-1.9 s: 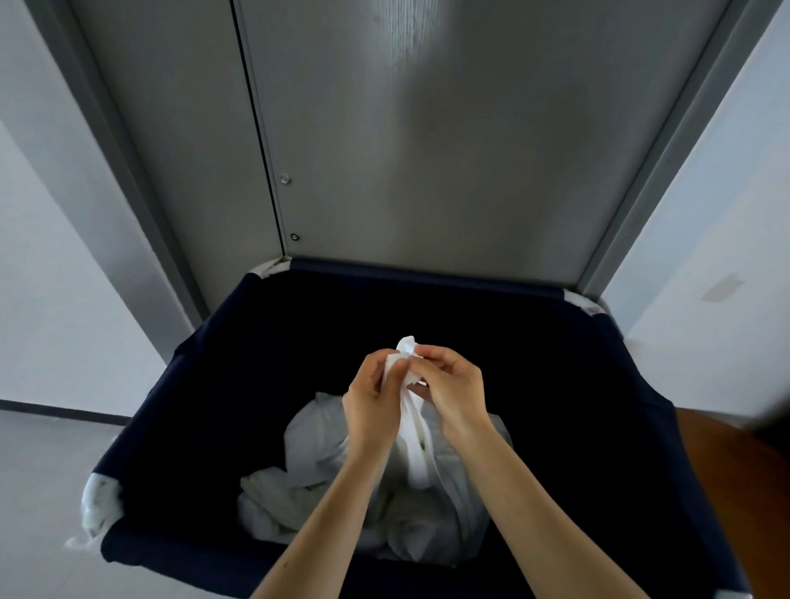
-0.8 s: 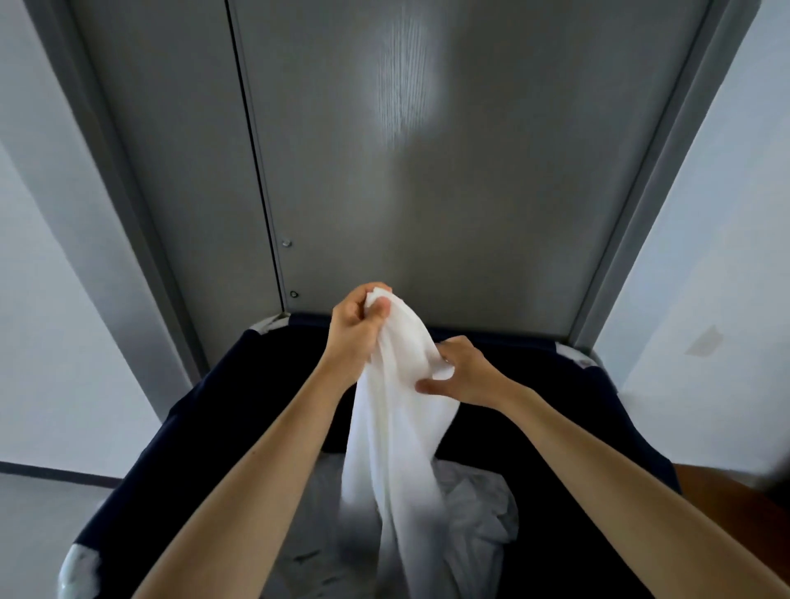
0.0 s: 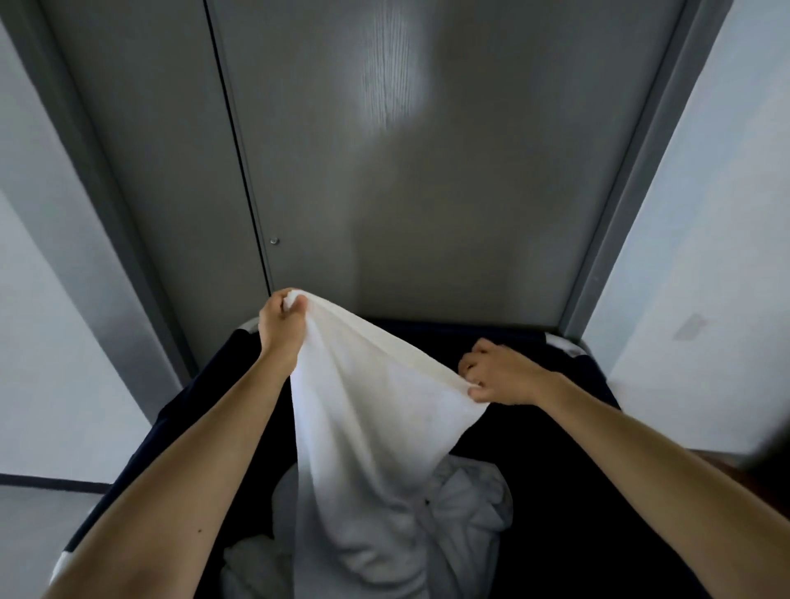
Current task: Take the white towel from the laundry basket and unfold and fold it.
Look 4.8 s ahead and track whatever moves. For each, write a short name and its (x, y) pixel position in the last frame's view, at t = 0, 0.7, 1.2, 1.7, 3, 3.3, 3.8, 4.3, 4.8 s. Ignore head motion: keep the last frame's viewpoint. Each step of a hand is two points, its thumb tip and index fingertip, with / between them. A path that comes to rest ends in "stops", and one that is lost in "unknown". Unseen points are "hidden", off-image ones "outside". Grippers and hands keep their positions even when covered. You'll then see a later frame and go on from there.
white towel: (370, 438) (356, 416) (381, 402) (395, 373) (335, 415) (325, 420) (335, 418) (337, 418) (357, 429)
left hand: (299, 297)/(298, 295) (297, 262)/(302, 266) (266, 285)/(274, 289) (270, 250)/(276, 240) (290, 285)/(288, 277) (284, 284)/(286, 280) (287, 275)/(289, 270) (275, 275)/(275, 270) (252, 311)/(250, 306)
right hand: (464, 388)/(465, 381) (458, 409)/(443, 390) (483, 327)/(494, 328) (502, 266)/(496, 243) (462, 402)/(459, 392) (432, 423)/(430, 410) (438, 416)/(438, 414) (450, 402)/(446, 404) (495, 350)/(490, 356)

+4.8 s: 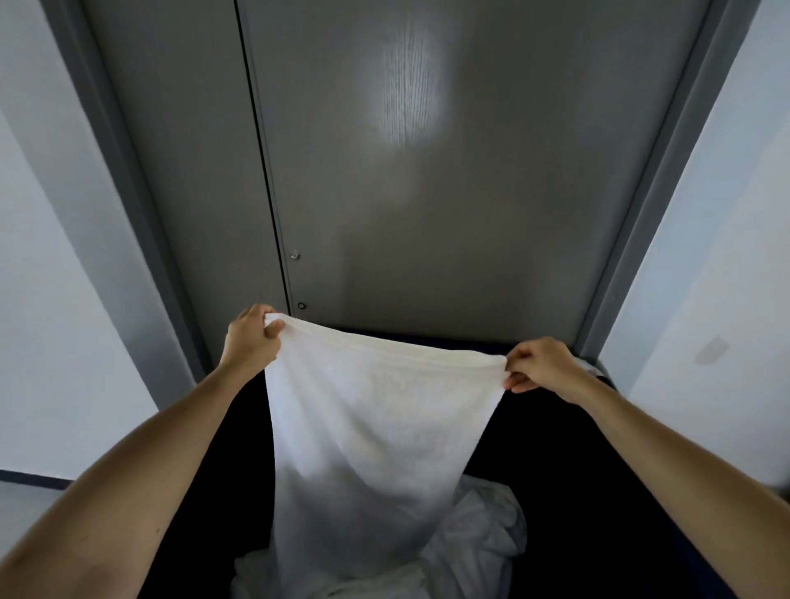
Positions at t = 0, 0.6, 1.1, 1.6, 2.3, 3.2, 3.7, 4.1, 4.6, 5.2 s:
white towel: (370, 438) (364, 437) (374, 435) (422, 382) (410, 363) outside hidden outside outside outside
left hand: (274, 321)/(272, 315) (280, 317)/(280, 312) (320, 299)/(324, 297) (279, 268)/(277, 262) (302, 215)/(304, 216) outside unknown
right hand: (508, 366)/(503, 372) (510, 407)/(489, 412) (489, 455)/(494, 464) (523, 281)/(510, 280) (556, 249)/(547, 234) outside unknown

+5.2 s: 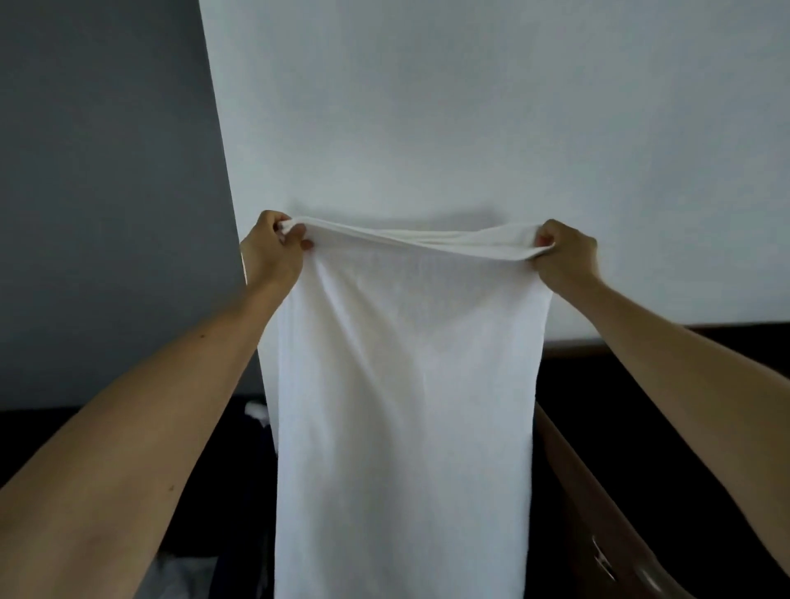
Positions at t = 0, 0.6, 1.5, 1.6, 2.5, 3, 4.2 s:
white towel: (410, 414) (389, 366) outside outside (384, 415) (384, 371) outside
left hand: (294, 223)/(293, 224) (244, 240)/(236, 237) outside outside (253, 252)/(253, 253) (258, 249)/(254, 247) outside
right hand: (553, 253)/(540, 254) (537, 260)/(526, 255) outside outside (516, 264)/(509, 258) (519, 249)/(512, 241) outside

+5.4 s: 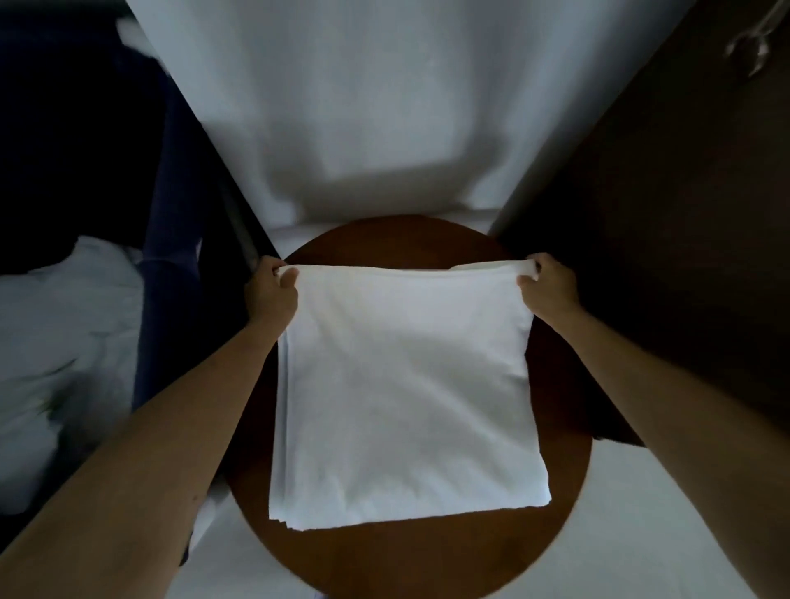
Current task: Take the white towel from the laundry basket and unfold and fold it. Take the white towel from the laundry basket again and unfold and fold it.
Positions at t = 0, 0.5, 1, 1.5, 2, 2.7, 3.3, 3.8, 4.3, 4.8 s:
white towel: (407, 393) (417, 418) (405, 366) (405, 337) stops
white towel: hidden hidden (166, 318) (166, 318) (166, 318) (166, 318) (166, 318) (166, 318) (134, 325) outside
left hand: (291, 268)/(284, 269) (305, 288)/(290, 277) (325, 297)/(316, 266) outside unknown
right hand: (525, 274)/(532, 256) (488, 297)/(509, 270) (454, 292)/(458, 265) (238, 496)/(252, 404) outside outside outside/(25, 284) (136, 307)/(136, 285) (123, 306)/(140, 312) outside

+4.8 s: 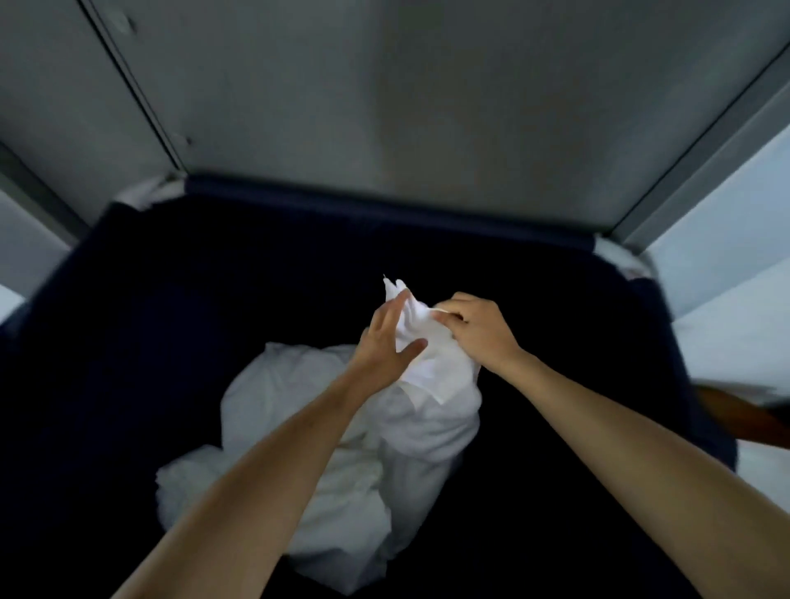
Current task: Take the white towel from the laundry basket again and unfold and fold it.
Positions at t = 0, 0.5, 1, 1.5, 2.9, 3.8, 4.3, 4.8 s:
white towel: (430, 389) (327, 414) (266, 514) (345, 497) (444, 498) (470, 304) (425, 428) (389, 456)
left hand: (424, 339)/(404, 289) (383, 156)/(340, 188) unknown
right hand: (432, 310)/(427, 314) (419, 122)/(458, 182) (334, 324)/(371, 308) outside/(677, 66) outside (782, 153)/(763, 160) (469, 158)/(478, 73) (442, 201)/(460, 124)

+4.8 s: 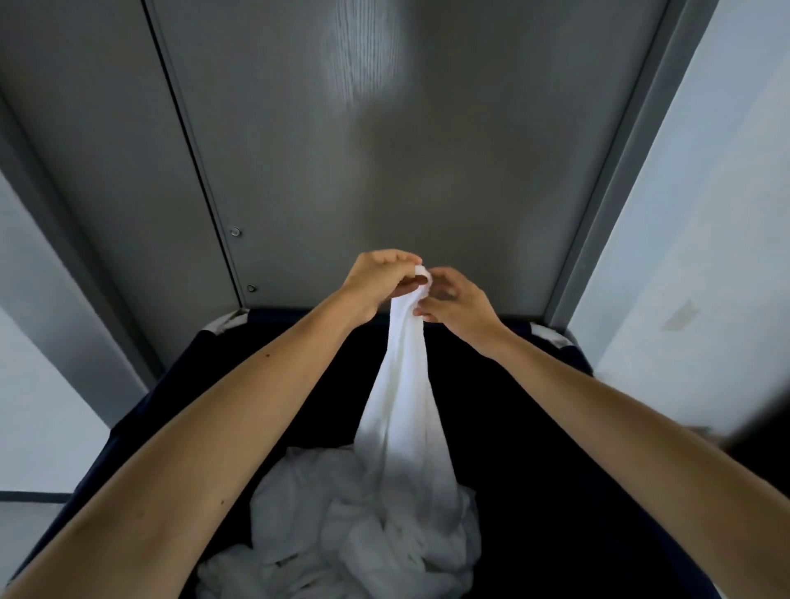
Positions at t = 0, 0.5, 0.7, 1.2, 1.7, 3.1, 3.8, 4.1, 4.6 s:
white towel: (407, 414) (425, 385) (452, 344) (414, 383) (405, 436) (389, 368) (398, 429) (413, 400) (400, 411)
left hand: (412, 271)/(423, 264) (386, 210)/(408, 208) (258, 172)/(257, 165) (309, 255)/(315, 258) (438, 300)/(436, 304) (239, 189)/(238, 195) (411, 257)/(394, 285) (342, 226)/(332, 255) (360, 290)/(343, 278)
right hand: (415, 305)/(417, 283) (445, 300)/(440, 304) (498, 311)/(492, 306) (473, 313)/(474, 310) (417, 290)/(425, 280) (490, 304)/(481, 302) (447, 265)/(437, 275) (500, 283)/(479, 284) (497, 299)/(476, 301)

